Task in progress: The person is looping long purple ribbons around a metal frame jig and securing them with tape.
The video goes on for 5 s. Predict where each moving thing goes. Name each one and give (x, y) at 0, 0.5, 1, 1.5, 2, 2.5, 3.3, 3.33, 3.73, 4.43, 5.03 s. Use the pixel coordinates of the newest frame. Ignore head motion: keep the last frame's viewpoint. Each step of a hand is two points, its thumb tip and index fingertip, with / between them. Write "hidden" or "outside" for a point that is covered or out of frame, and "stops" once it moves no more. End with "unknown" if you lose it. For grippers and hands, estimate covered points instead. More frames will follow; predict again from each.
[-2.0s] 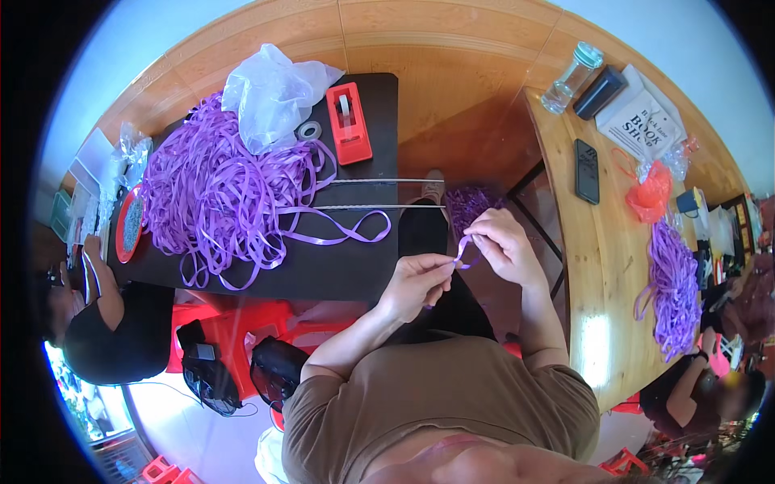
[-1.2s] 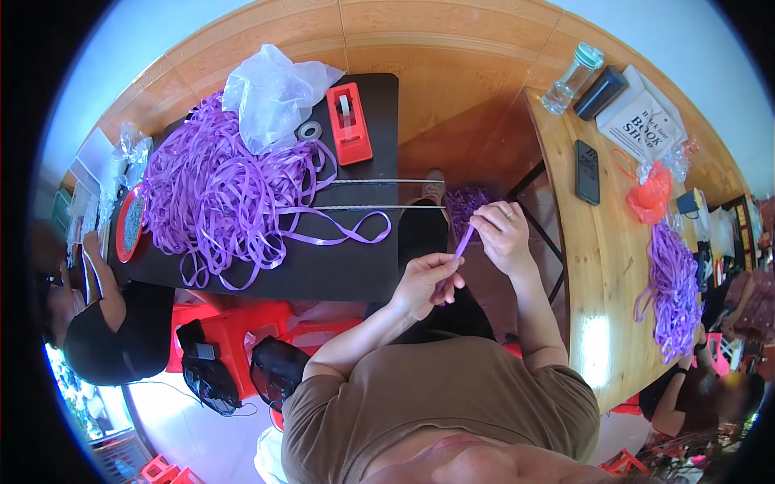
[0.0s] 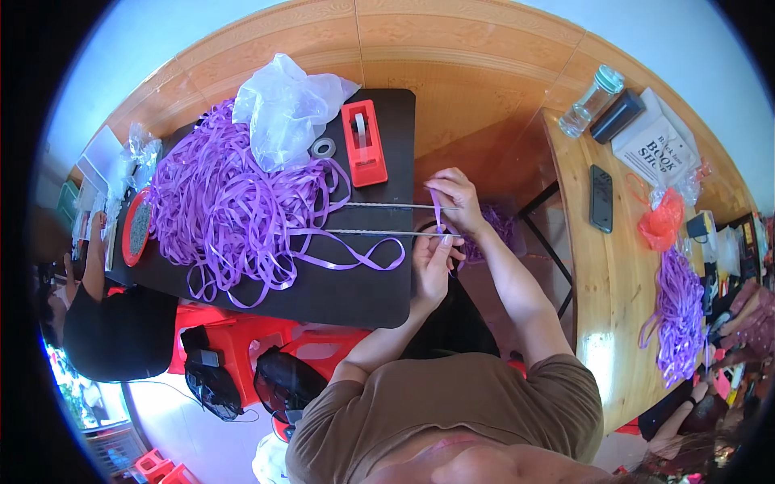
purple ribbon loop: (438, 218) (431, 228) (433, 254) (434, 261) (432, 261) (432, 265) (433, 267) (433, 267) (427, 271) (476, 235) (477, 308)
left hand: (445, 238)/(445, 227) (433, 250)/(440, 246) (432, 290)/(442, 290) (434, 290)/(438, 287) (434, 287)/(438, 288) (432, 289)/(437, 289) (433, 302)/(441, 302) (432, 305)/(440, 306) (426, 325)/(426, 321) (424, 310)/(426, 290) (459, 305)/(472, 299)
right hand: (432, 191)/(430, 185) (421, 240)/(418, 236) (437, 295)/(435, 295) (442, 317)/(445, 319) (441, 326)/(442, 319) (436, 251)/(433, 254) (450, 304)/(454, 305) (453, 303)/(458, 304) (459, 291)/(463, 292) (518, 274)/(519, 278) (499, 300)/(497, 274)

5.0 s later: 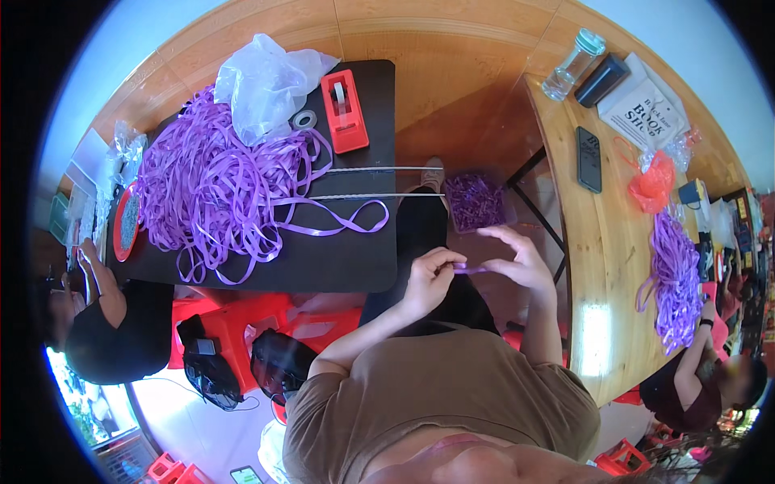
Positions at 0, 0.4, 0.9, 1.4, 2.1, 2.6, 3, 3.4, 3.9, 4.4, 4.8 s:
purple ribbon loop: (467, 270) (445, 246) (451, 251) (443, 264) (437, 213) (435, 206) (434, 212) (433, 206) (432, 208) (466, 269) (442, 277)
left hand: (449, 268)/(462, 261) (423, 258)/(436, 242) (440, 254)/(447, 258) (439, 251)/(446, 254) (227, 193)/(236, 183) (215, 216)/(223, 208) (215, 216)/(220, 211) (226, 213)/(232, 198) (220, 215)/(220, 193) (424, 277)/(420, 193) (444, 289)/(453, 207)
right hand: (489, 261)/(485, 235) (467, 254)/(461, 246) (460, 253)/(453, 243) (452, 255)/(445, 245) (642, 190)/(639, 178) (638, 216)/(635, 216) (632, 220)/(628, 220) (626, 218)/(623, 217) (628, 216)/(626, 214) (501, 242)/(495, 233) (454, 282)/(443, 273)

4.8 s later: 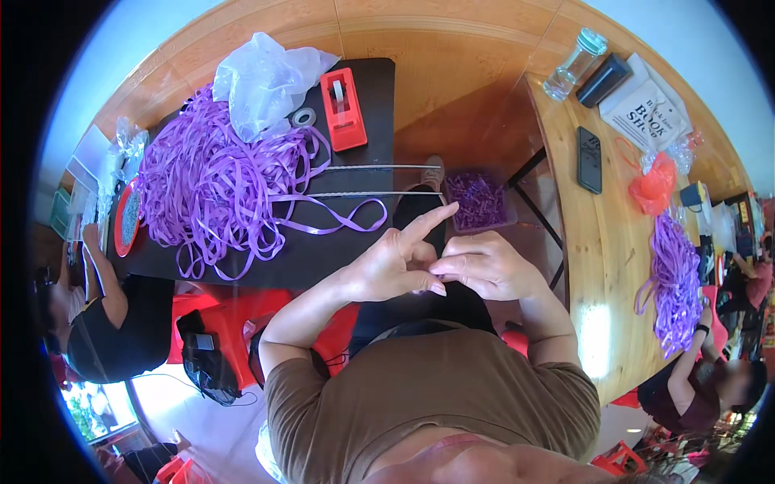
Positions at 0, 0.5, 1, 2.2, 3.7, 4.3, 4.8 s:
purple ribbon loop: (437, 275) (445, 281) (443, 266) (452, 251) (417, 193) (422, 220) (416, 238)
left hand: (439, 287)/(449, 205) (433, 258)/(441, 255) (431, 259)/(436, 261) (431, 261)/(436, 262) (418, 201)/(422, 195) (424, 255)/(430, 252) (418, 268)/(419, 264)
right hand: (449, 280)/(437, 271) (448, 263)/(447, 255) (454, 261)/(447, 252) (472, 251)/(471, 241) (412, 168)/(407, 160) (425, 258)/(425, 254) (419, 305)/(415, 312)

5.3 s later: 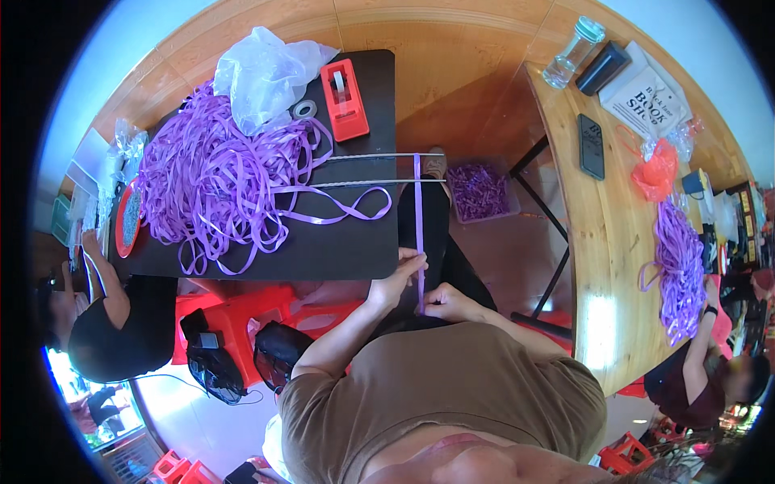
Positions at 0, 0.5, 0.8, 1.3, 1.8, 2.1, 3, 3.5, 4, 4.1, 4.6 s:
left hand: (421, 258)/(421, 256) (425, 289)/(425, 284) (422, 288)/(426, 288) (422, 303)/(427, 290) (421, 273)/(420, 271) (425, 251)/(421, 247) (425, 254)/(419, 253) (428, 256)/(421, 255) stops
right hand: (424, 312)/(418, 313) (423, 309)/(418, 311) (424, 308)/(421, 312) (425, 307)/(420, 309) (422, 310)/(418, 310) (422, 315)/(420, 312) (436, 223)/(437, 218) (420, 201)/(419, 199) (422, 191)/(425, 180) (422, 191)/(430, 178) (420, 194)/(431, 177)

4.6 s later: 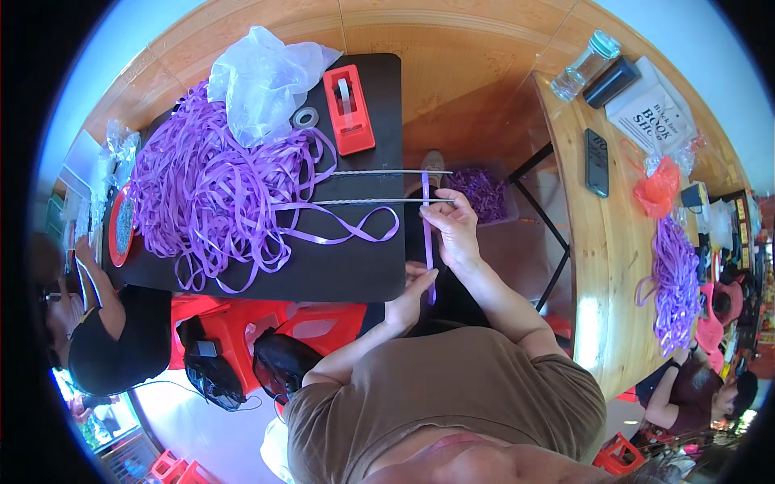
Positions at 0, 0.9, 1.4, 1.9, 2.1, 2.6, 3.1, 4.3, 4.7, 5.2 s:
purple ribbon loop: (429, 240) (427, 238) (427, 226) (426, 170) (423, 148) (422, 169) (424, 188) (429, 211) stops
left hand: (433, 277)/(423, 272) (431, 278)/(431, 267) (429, 285)/(432, 278) (436, 270)/(437, 250) (440, 242)/(438, 224) (425, 197)/(417, 180) (423, 192)/(429, 184) (432, 235)/(441, 234) (435, 243)/(439, 238) (432, 259)/(435, 257)
right hand: (427, 210)/(438, 193) (436, 237)/(430, 223) (430, 252)/(426, 239) (444, 151)/(433, 148) (425, 126)/(418, 134) (418, 147)/(415, 156) (426, 194)/(426, 206) (444, 263)/(434, 261) (436, 269)/(433, 272) (441, 273)/(438, 272)

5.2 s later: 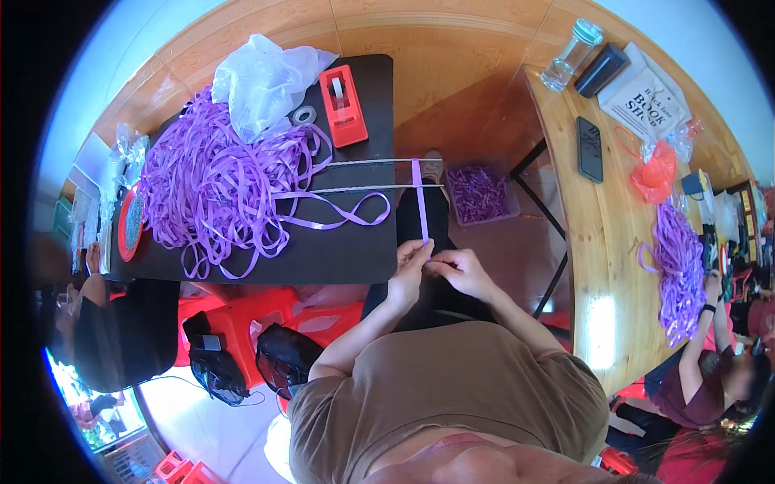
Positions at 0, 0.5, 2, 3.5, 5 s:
purple ribbon loop: (420, 201) (418, 195) (418, 174) (417, 176) (419, 188)
left hand: (427, 247)/(430, 245) (421, 257)/(426, 255) (419, 174)/(409, 157) (414, 196)/(423, 189) (384, 179)/(428, 188)
right hand: (436, 261)/(433, 259) (428, 247)/(421, 236) (417, 158)/(418, 163) (417, 198)/(413, 206) (343, 111)/(346, 114)

